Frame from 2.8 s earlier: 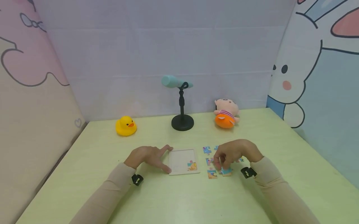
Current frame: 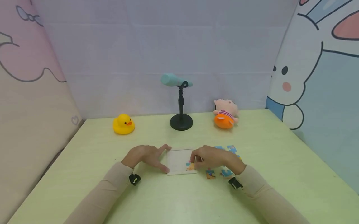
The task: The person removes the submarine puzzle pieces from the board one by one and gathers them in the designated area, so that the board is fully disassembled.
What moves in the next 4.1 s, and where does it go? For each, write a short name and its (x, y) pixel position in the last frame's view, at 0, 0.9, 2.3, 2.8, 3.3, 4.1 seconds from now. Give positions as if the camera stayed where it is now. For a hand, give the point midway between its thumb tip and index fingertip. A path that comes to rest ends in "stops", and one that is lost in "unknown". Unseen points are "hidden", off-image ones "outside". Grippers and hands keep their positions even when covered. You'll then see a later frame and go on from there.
orange and yellow corner puzzle piece: (191, 166) (190, 166) (203, 165) (210, 165) (219, 166) (238, 171)
right hand: (193, 165) (190, 167) (200, 160) (208, 160) (217, 160) (235, 165)

